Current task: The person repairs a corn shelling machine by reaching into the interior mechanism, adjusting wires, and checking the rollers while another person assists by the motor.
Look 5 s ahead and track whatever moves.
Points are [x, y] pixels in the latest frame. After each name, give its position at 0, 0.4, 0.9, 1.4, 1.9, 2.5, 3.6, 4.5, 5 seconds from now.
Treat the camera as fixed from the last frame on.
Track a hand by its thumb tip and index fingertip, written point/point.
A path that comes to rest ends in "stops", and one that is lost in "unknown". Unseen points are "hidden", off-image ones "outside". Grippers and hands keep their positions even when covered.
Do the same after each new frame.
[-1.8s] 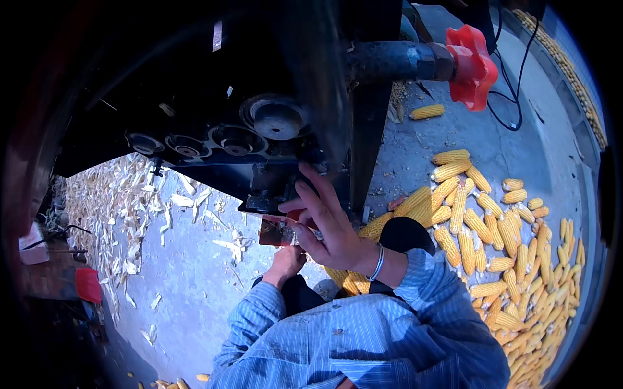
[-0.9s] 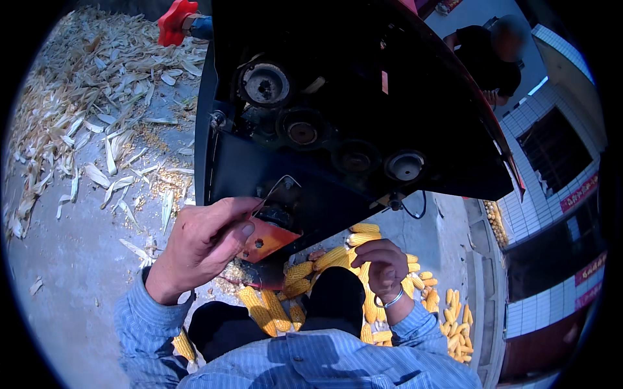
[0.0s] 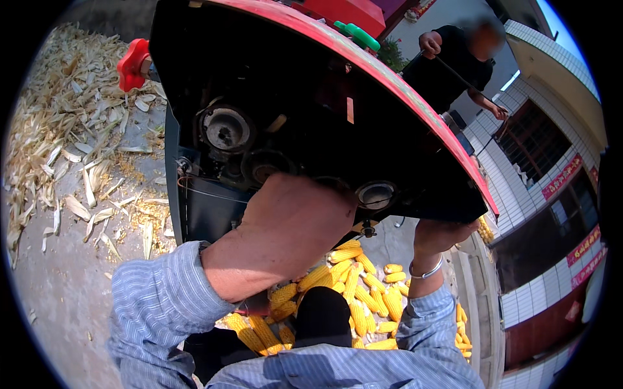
bent wire hook: [222, 196] [247, 173] [331, 188] hidden hidden hidden hidden [352, 216] [343, 239]
left hand: [329, 208]/[329, 201] [346, 184]/[345, 179] [304, 207]/[324, 181] [331, 198]/[361, 172] [331, 212]/[338, 201] [333, 191]/[343, 179] [325, 178]/[331, 173] [338, 245]/[346, 216] [333, 273]/[341, 246]
right hand: [473, 205]/[470, 175] [481, 216]/[467, 166] [498, 216]/[500, 165] [466, 184]/[474, 158] [451, 180]/[477, 161] [455, 184]/[475, 168] [459, 177]/[462, 172] [461, 185]/[451, 187] [456, 182]/[456, 184]

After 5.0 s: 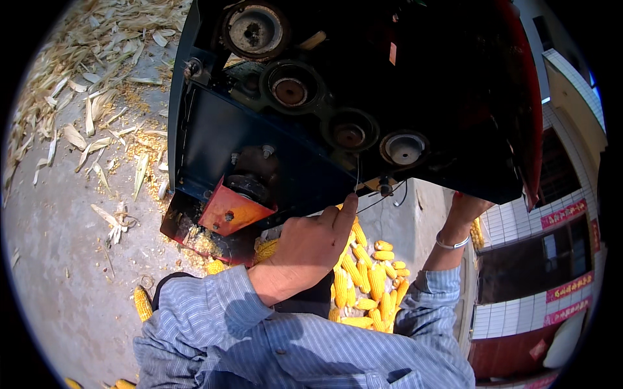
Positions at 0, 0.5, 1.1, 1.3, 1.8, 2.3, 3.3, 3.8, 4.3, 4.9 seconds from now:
bent wire hook: [356, 191] [360, 205] [259, 186] [279, 215] [381, 171] [360, 211] [377, 201] [374, 203] [379, 192] [375, 238]
left hand: [337, 228]/[353, 197] [330, 236]/[349, 204] [364, 191]/[363, 180] [366, 194]/[365, 176] [366, 201]/[371, 179] [346, 228]/[354, 207] [369, 220]/[374, 199] [365, 222]/[374, 204] [373, 209]/[383, 193] [354, 259]/[367, 242]
right hand: [478, 166]/[478, 169] [478, 167]/[491, 159] [482, 168]/[493, 153] [487, 169]/[492, 151] [485, 164]/[494, 150] [470, 160]/[483, 163] [504, 157]/[510, 153] [507, 159]/[512, 160] [506, 161]/[511, 167] [510, 170]/[508, 168]

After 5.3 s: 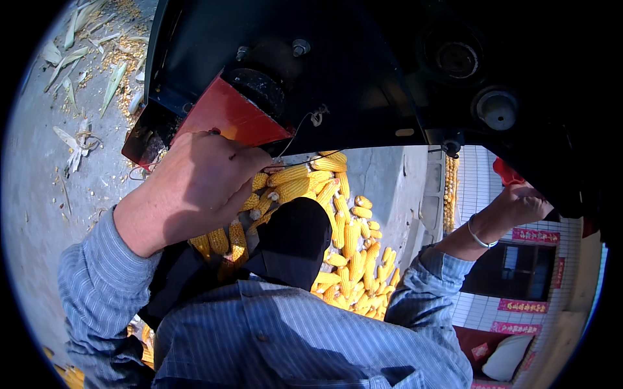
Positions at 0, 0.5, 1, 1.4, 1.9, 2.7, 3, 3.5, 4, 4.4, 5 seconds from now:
bent wire hook: [280, 156] [302, 122] [238, 73] outside [388, 132] [385, 154] [373, 155] [362, 149] [387, 158] [353, 168] [514, 66]
tangled clump of corn husk fibers: [317, 117] [350, 73] [267, 13] outside [449, 114] [449, 155] [441, 148] [421, 138] [324, 143] [380, 161] hidden
left hand: [253, 171]/[278, 158] [231, 168]/[272, 126] [197, 145]/[234, 91] [160, 74]/outside [315, 157]/[379, 122] [317, 173]/[392, 143] [290, 172]/[383, 148] [265, 178]/[356, 140] [315, 197]/[378, 170] [276, 215]/[319, 174] [513, 71]/[499, 68]
right hand: [540, 170]/[535, 172] [528, 169]/[527, 171] [545, 188]/[544, 175] [541, 185]/[541, 174] [505, 211]/[502, 198] [472, 176]/[462, 162] [466, 169]/[457, 151] [425, 179]/[414, 163] [338, 205]/[324, 150] [384, 174]/[374, 161] [545, 249]/[561, 211]

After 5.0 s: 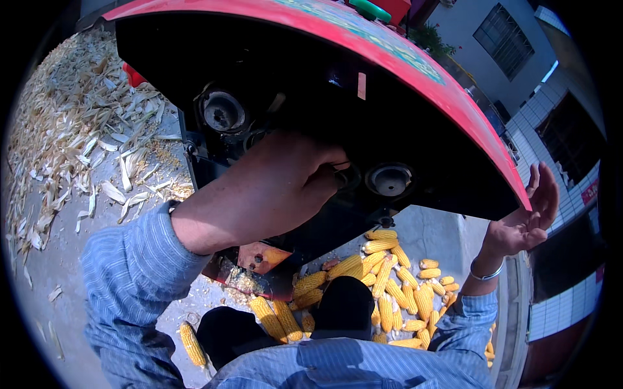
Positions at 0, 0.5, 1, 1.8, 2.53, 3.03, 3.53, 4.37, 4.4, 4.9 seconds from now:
bent wire hook: [341, 163] [273, 235] hidden hidden [232, 203] hidden hidden hidden hidden hidden
left hand: [327, 179]/[337, 172] [360, 225]/[356, 216] [356, 215]/[362, 194] [322, 205]/[332, 192] [312, 213]/[320, 205] [330, 195]/[350, 169] [309, 202]/[329, 180] [315, 203]/[334, 183] [317, 203]/[336, 183] [327, 205]/[344, 186]
right hand: [545, 236]/[553, 179] [495, 179]/[513, 129] [591, 186]/[523, 118] [571, 158]/[535, 113] unknown

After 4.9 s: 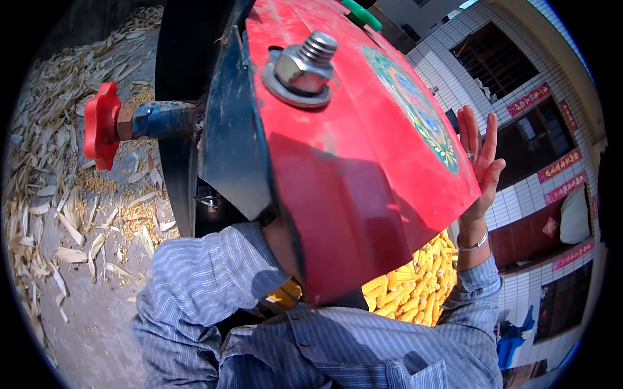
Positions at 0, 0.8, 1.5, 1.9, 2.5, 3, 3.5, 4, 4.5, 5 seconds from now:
bent wire hook: hidden hidden hidden hidden [261, 222] [261, 222] [260, 222] [245, 222] [240, 213] [248, 204]
left hand: [350, 205]/[358, 188] [346, 203]/[353, 188] [333, 225]/[338, 211] [331, 214]/[335, 201] [344, 214]/[352, 195] [337, 206]/[356, 183] [342, 195]/[351, 175] [337, 194]/[348, 175] [333, 188]/[341, 174] [340, 185]/[342, 173]

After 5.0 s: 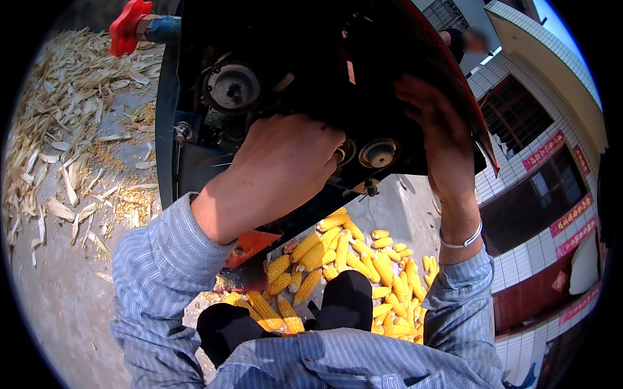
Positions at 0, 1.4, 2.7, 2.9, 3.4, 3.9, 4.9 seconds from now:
bent wire hook: [220, 159] [220, 158] [323, 126] [322, 124] [305, 130] [212, 158] hidden
left hand: [325, 157]/[330, 147] [325, 139]/[331, 134] [320, 138]/[335, 138] [318, 138]/[334, 138] [289, 146]/[309, 137] [317, 154]/[325, 139] [328, 168]/[342, 145]
right hand: [424, 106]/[408, 83] [395, 109]/[387, 99] [368, 122]/[367, 113] [364, 124]/[360, 115] [388, 121]/[385, 117] [511, 252]/[449, 229] [525, 144]/[483, 83]

